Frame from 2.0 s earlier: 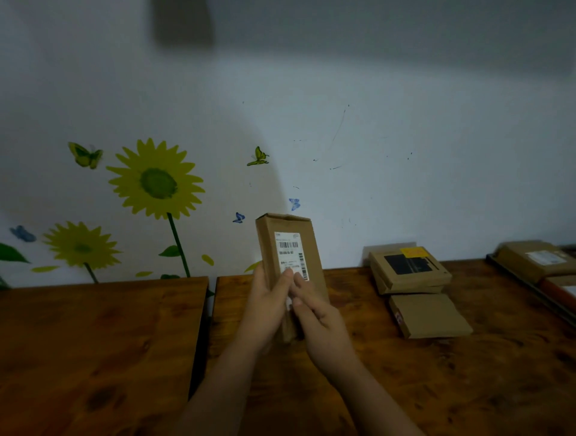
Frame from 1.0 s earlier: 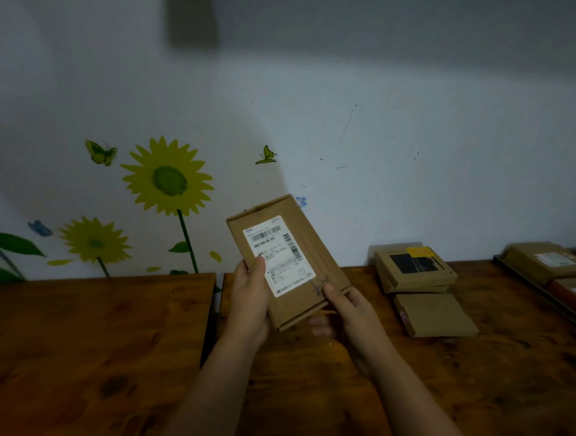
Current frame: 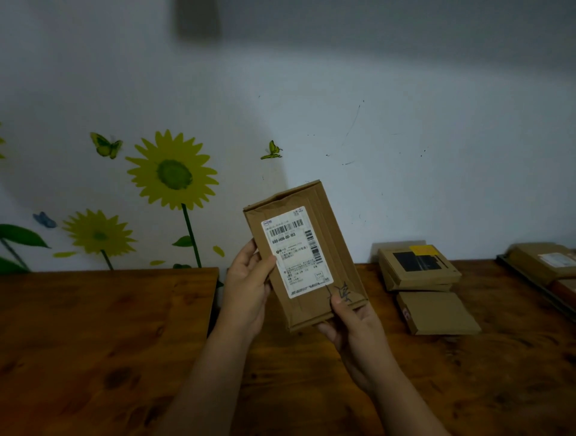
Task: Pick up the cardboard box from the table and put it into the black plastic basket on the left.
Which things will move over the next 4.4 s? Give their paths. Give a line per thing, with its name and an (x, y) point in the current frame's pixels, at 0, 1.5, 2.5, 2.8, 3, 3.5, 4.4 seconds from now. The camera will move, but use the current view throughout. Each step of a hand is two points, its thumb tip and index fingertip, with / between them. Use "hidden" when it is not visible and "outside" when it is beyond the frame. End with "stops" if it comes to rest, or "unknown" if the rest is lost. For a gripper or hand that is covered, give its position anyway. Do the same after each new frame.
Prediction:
flat cardboard box with label and handwriting: (305, 255) outside outside outside outside outside outside
left hand: (276, 256)/(272, 236) outside outside outside outside outside outside
right hand: (332, 296)/(330, 281) outside outside outside outside outside outside

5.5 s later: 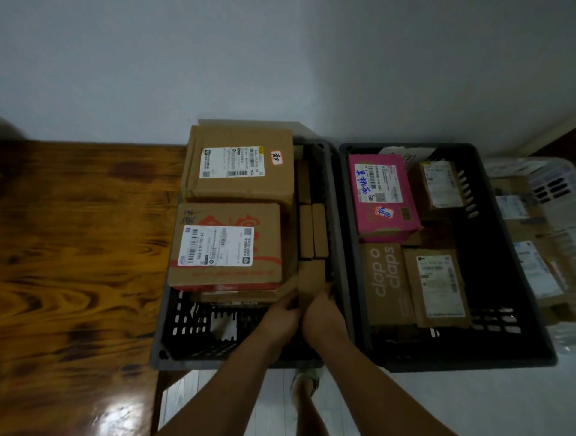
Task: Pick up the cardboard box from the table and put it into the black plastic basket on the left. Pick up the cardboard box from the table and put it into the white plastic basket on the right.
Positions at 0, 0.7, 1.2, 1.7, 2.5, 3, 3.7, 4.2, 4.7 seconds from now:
flat cardboard box with label and handwriting: (313, 283) (316, 278) (319, 283) (313, 342) (313, 342) hidden hidden hidden hidden
left hand: (307, 307)/(309, 289) (310, 302)/(301, 281) (293, 295)/(290, 278) (247, 283)/(250, 258) outside outside outside outside outside
right hand: (310, 306)/(327, 282) (308, 310)/(307, 293) (308, 299)/(314, 277) (251, 283)/(266, 249) outside outside outside outside outside

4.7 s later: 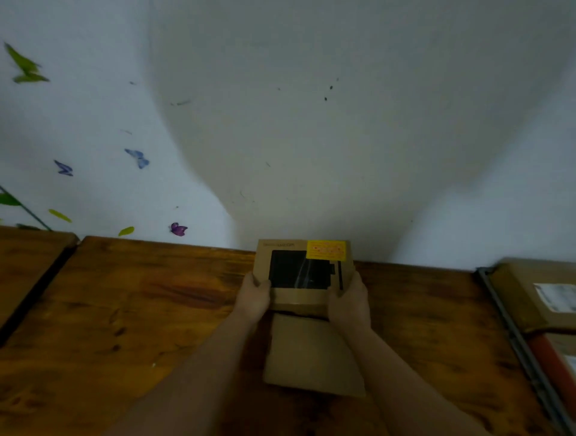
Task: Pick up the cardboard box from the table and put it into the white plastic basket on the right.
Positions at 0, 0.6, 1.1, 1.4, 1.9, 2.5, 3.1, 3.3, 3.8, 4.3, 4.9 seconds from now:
cardboard box with black tablet picture and yellow sticker: (303, 271) (283, 256) (326, 245) (320, 249) (292, 216) (310, 235) (295, 268) (299, 289) (335, 218) (312, 226) (337, 243)
left hand: (269, 280)/(262, 272) (207, 253)/(210, 242) (285, 321)/(281, 264) (274, 308)/(286, 266) (245, 265)/(254, 257) (256, 284)/(268, 268) (273, 243)/(287, 241) (301, 258)/(308, 240) (264, 269)/(296, 262) (252, 254)/(278, 258) (287, 272)/(316, 275)
right hand: (329, 287)/(351, 272) (331, 274)/(356, 264) (390, 262)/(386, 257) (386, 267)/(372, 273) (393, 241)/(368, 254) (355, 256)/(342, 258) (395, 243)/(407, 230) (348, 269)/(350, 250) (409, 257)/(391, 249) (401, 257)/(349, 259) (452, 284)/(390, 284)

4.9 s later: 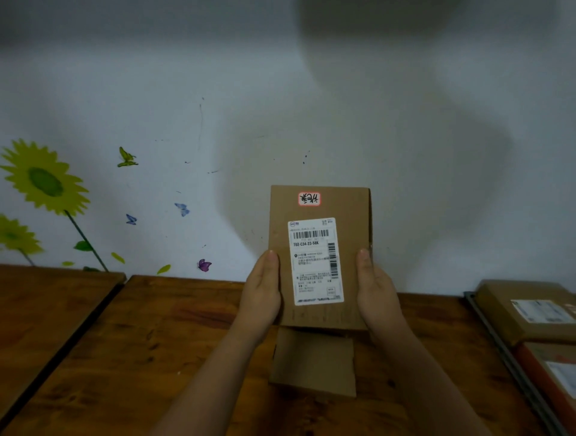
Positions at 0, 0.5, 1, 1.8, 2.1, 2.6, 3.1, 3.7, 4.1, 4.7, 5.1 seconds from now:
cardboard box with black tablet picture and yellow sticker: (320, 257) (422, 311) outside hidden outside outside outside outside outside outside outside
left hand: (273, 253)/(293, 259) (371, 288)/(388, 311) outside outside outside outside outside outside outside outside outside
right hand: (363, 250)/(338, 263) (471, 315)/(440, 340) outside unknown

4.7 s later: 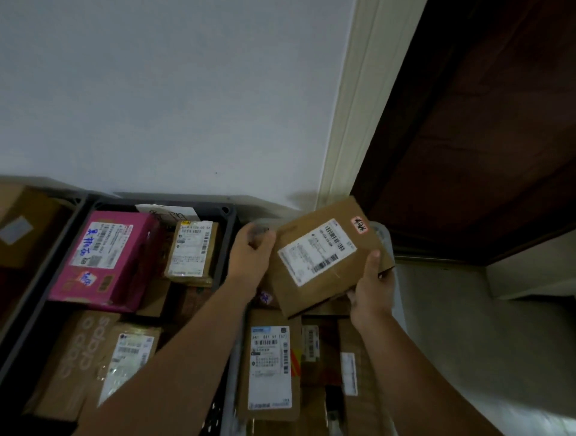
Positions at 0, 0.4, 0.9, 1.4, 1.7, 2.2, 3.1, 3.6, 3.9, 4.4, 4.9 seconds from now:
cardboard box with black tablet picture and yellow sticker: (326, 255) (311, 268) (301, 264) (297, 265) (297, 264) (300, 262) (299, 297) outside hidden hidden hidden
left hand: (273, 230)/(257, 222) (267, 254)/(260, 241) (286, 291)/(283, 261) (290, 296)/(284, 260) (289, 299)/(281, 260) (286, 296)/(278, 260) (252, 297)/(252, 279) outside unknown
right hand: (373, 252)/(370, 254) (360, 277)/(360, 274) (344, 271)/(338, 270) (336, 270)/(334, 260) (314, 295)/(335, 253) (323, 296)/(333, 262) (288, 281)/(293, 256) outside unknown

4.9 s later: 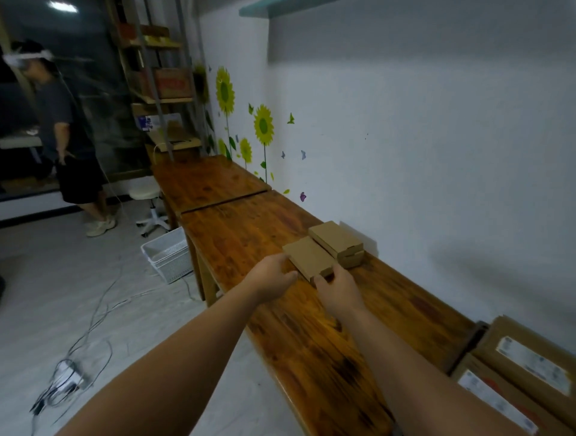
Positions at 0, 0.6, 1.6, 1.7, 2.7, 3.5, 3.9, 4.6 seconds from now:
plain flat cardboard mailer box with white label: (310, 257) (310, 257) (310, 263) (306, 262) (286, 201) (301, 186) (317, 188) (316, 192)
left hand: (298, 269)/(288, 248) (272, 231)/(272, 222) (306, 240)/(301, 240) (303, 237)/(298, 239) (282, 172)/(287, 188) (291, 169)/(290, 172) (296, 180)/(298, 177) (300, 176)/(306, 186)
right hand: (315, 273)/(328, 265) (300, 252)/(314, 252) (324, 262)/(332, 270) (322, 258)/(329, 265) (308, 187)/(308, 201) (312, 175)/(322, 198) (317, 188)/(331, 196) (313, 190)/(327, 192)

